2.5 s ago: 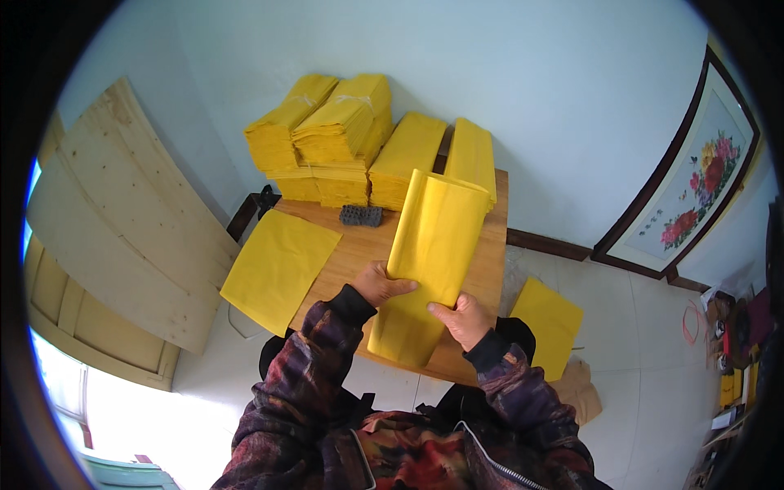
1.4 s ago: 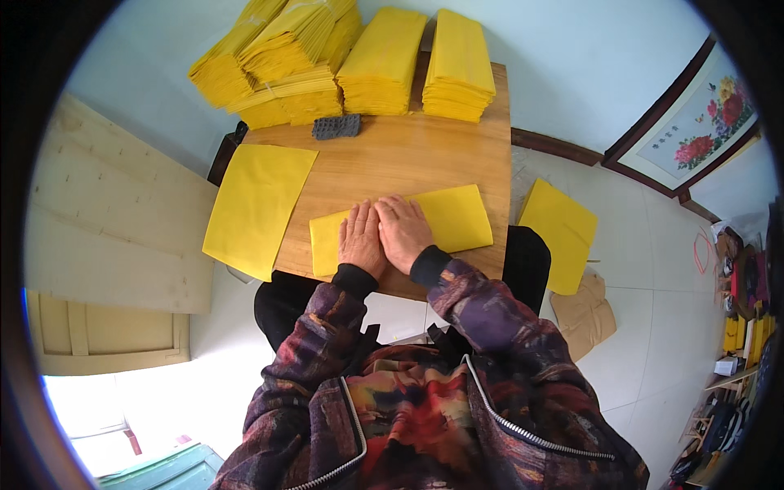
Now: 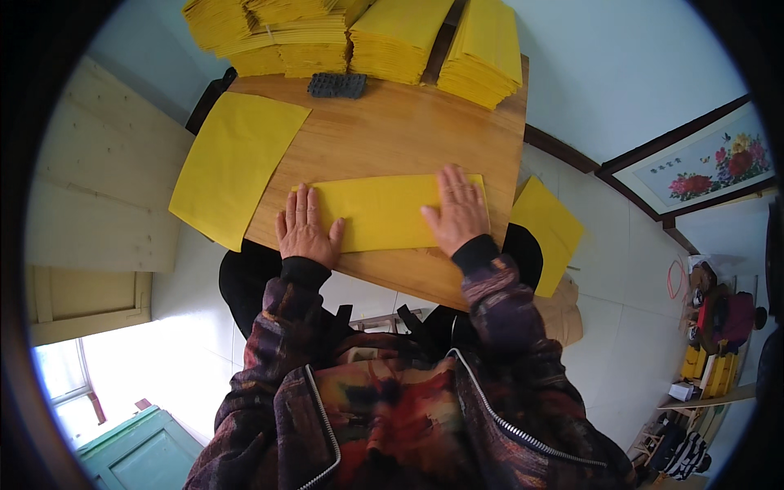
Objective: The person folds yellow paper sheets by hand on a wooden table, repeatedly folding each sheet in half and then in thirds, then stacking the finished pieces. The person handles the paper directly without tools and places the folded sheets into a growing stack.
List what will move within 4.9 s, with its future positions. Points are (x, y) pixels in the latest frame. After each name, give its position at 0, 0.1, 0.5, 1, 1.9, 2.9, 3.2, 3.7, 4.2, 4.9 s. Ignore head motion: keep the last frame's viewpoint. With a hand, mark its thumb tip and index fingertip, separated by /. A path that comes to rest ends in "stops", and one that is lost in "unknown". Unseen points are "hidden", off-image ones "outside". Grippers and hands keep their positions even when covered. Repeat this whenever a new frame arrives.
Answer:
folded yellow paper sheet: (392, 212) (392, 212) (392, 212) (392, 212) (392, 212) (424, 224) (432, 235) (439, 246) (450, 243) (535, 73)
right hand: (423, 210)/(441, 172) (441, 208)/(459, 172) (450, 203)/(465, 169) (369, 225)/(380, 186) (359, 220)/(370, 182) (419, 319)/(414, 303) (419, 313)/(413, 295) (438, 310)/(436, 294) (474, 248)/(485, 224) (569, 78)/(562, 65)

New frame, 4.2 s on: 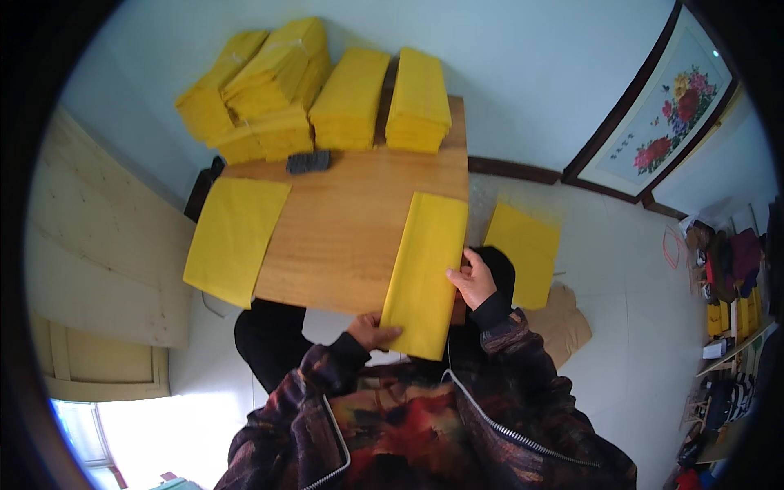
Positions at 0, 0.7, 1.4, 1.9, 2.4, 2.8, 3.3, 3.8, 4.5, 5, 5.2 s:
folded yellow paper sheet: (426, 273) (455, 114) (424, 96) (421, 95) (414, 90) (417, 90) (417, 91) (417, 91) (417, 91) (417, 91) hidden
left hand: (399, 328)/(402, 324) (437, 133)/(440, 131) (414, 97)/(407, 97) (405, 101)/(394, 100) (398, 93)/(406, 101) (400, 95)/(393, 92) (429, 113)/(421, 98) (432, 117)/(424, 100) (429, 126)/(422, 107) (405, 104)/(397, 107) (402, 110)/(404, 120)
right hand: (447, 271)/(454, 250) (484, 103)/(479, 95) (437, 83)/(437, 83) (445, 95)/(443, 97) (435, 91)/(430, 96) (437, 97)/(437, 97) (440, 105)/(447, 97) (399, 87)/(400, 78) (398, 85)/(400, 76) (446, 102)/(436, 110) (433, 103)/(427, 110)

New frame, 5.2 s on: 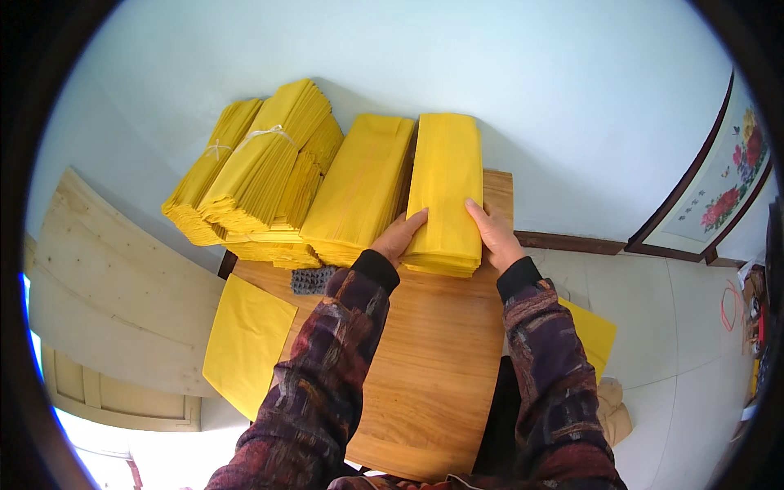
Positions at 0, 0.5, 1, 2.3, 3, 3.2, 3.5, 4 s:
stack of folded yellow paper sheets: (445, 194) (451, 278) (412, 412) (413, 416) (415, 409) (415, 406) (417, 426) (415, 439)
left hand: (426, 208)/(434, 215) (420, 309)/(430, 296) (332, 427)/(361, 397) (395, 380)/(380, 334) (393, 377)/(396, 352) (392, 378)/(403, 365) (393, 397)/(403, 382) (398, 420)/(408, 400)
right hand: (468, 198)/(463, 199) (472, 305)/(476, 284) (422, 461)/(445, 410) (428, 466)/(433, 451) (431, 448)/(448, 408) (429, 445)/(447, 407) (423, 469)/(447, 431) (442, 467)/(423, 460)

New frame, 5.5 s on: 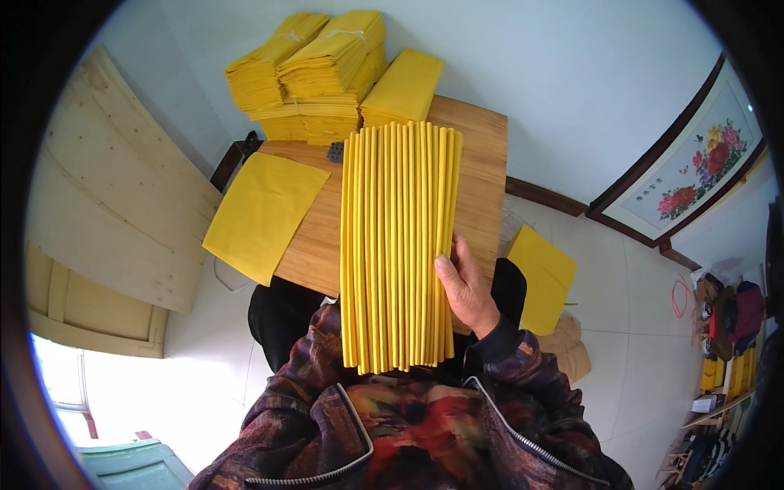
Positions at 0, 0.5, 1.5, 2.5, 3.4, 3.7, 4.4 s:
left hand: (338, 309)/(368, 306) (330, 324)/(359, 319) (326, 331)/(356, 323) (370, 245)/(398, 235) stops
right hand: (443, 255)/(435, 227) (447, 234)/(441, 240) (437, 242)/(445, 205) (426, 244)/(436, 211) (423, 243)/(432, 207) (411, 246)/(429, 207) (405, 247)/(428, 205)

